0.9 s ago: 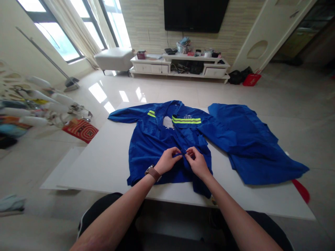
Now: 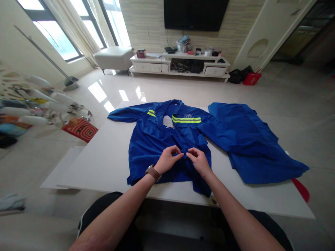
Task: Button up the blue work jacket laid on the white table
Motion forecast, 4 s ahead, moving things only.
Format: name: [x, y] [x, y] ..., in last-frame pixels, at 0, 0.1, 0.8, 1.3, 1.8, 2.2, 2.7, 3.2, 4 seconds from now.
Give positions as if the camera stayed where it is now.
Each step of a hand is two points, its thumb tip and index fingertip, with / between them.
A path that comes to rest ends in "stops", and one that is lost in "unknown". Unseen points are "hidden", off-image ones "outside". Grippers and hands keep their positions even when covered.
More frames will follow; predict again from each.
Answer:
left hand: [185, 154]/[181, 156] [184, 154]/[181, 156] [183, 157]/[180, 153] [181, 158]/[181, 152] [179, 160]/[183, 155] [182, 159]/[185, 156] stops
right hand: [186, 153]/[187, 153] [186, 153]/[187, 153] [186, 154]/[185, 155] [187, 151]/[185, 156] [183, 158]/[183, 160] stops

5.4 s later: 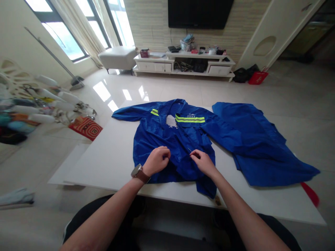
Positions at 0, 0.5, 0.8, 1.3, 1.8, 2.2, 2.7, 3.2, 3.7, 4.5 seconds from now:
left hand: [164, 159]/[168, 161] [160, 168]/[163, 163] [164, 171]/[168, 164] [173, 167]/[175, 163] [173, 170]/[173, 167] [175, 168]/[176, 168] [180, 166]/[179, 167] [181, 160]/[177, 162] [181, 160]/[177, 160] [179, 160]/[176, 158]
right hand: [191, 156]/[190, 157] [191, 166]/[190, 162] [192, 165]/[185, 153] [186, 162]/[181, 157] [183, 173]/[175, 166] [183, 166]/[178, 165] [182, 165]/[184, 166] [182, 164]/[179, 167] [181, 164]/[179, 162] [182, 163]/[181, 166]

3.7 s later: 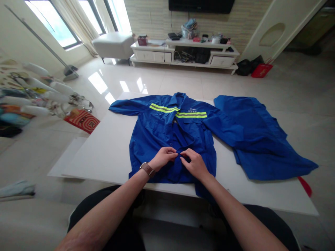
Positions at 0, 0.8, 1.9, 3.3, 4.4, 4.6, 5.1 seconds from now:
blue work jacket with reflective stripes: [174, 137] [174, 136] [174, 137] [175, 144] stops
left hand: [181, 155]/[177, 154] [179, 154]/[176, 152] [173, 159]/[178, 151] [169, 168]/[171, 165] [177, 160]/[180, 160] [179, 162]/[181, 160] [181, 156]/[178, 157]
right hand: [182, 158]/[180, 156] [182, 157]/[181, 160] [183, 155]/[183, 157] [185, 165]/[188, 168] [184, 158]/[181, 160] stops

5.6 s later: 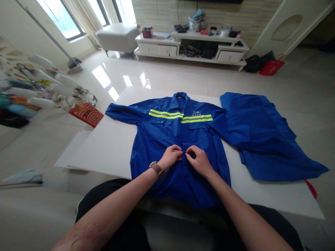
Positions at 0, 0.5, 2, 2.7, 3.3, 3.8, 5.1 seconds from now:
blue work jacket with reflective stripes: [180, 140] [180, 140] [181, 141] [180, 141] [180, 142] [180, 142] [179, 149]
left hand: [184, 153]/[181, 151] [184, 154]/[181, 152] [185, 155]/[182, 157] [185, 157]/[182, 160] [182, 160]/[181, 161] [182, 160]/[181, 162] [173, 157]/[171, 157]

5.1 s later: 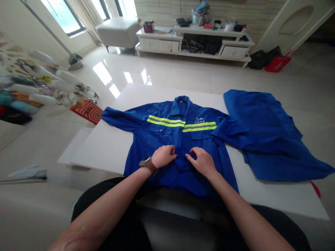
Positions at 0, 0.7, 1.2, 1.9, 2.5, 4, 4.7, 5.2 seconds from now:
blue work jacket with reflective stripes: [181, 147] [182, 148] [182, 148] [182, 148] [182, 148] [180, 155] [182, 157] [182, 158]
left hand: [175, 155]/[173, 155] [178, 151]/[180, 150] [183, 150]/[184, 150] [186, 147]/[183, 147] [182, 147]/[180, 145] [178, 150]/[177, 150] [179, 149]/[177, 149] [182, 151]/[184, 145]
right hand: [187, 155]/[190, 155] [190, 150]/[190, 150] [187, 152]/[185, 149] [187, 153]/[182, 149] [188, 154]/[184, 147] [185, 161]/[181, 155] [194, 150]/[193, 149] [192, 150]/[193, 150]

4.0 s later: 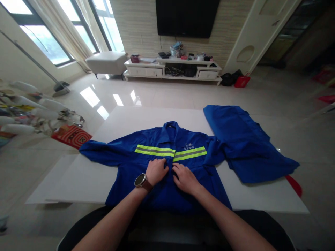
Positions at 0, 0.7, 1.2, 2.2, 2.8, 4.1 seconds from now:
blue work jacket with reflective stripes: [170, 171] [173, 173] [169, 175] [159, 177] [155, 175] [153, 175]
left hand: [167, 166]/[167, 166] [168, 165]/[167, 165] [172, 166]/[173, 160] [171, 162]/[173, 161] [171, 162]/[174, 162] [172, 159]/[171, 157]
right hand: [175, 176]/[171, 170] [182, 164]/[182, 163] [180, 164]/[181, 164] [178, 165]/[177, 161] stops

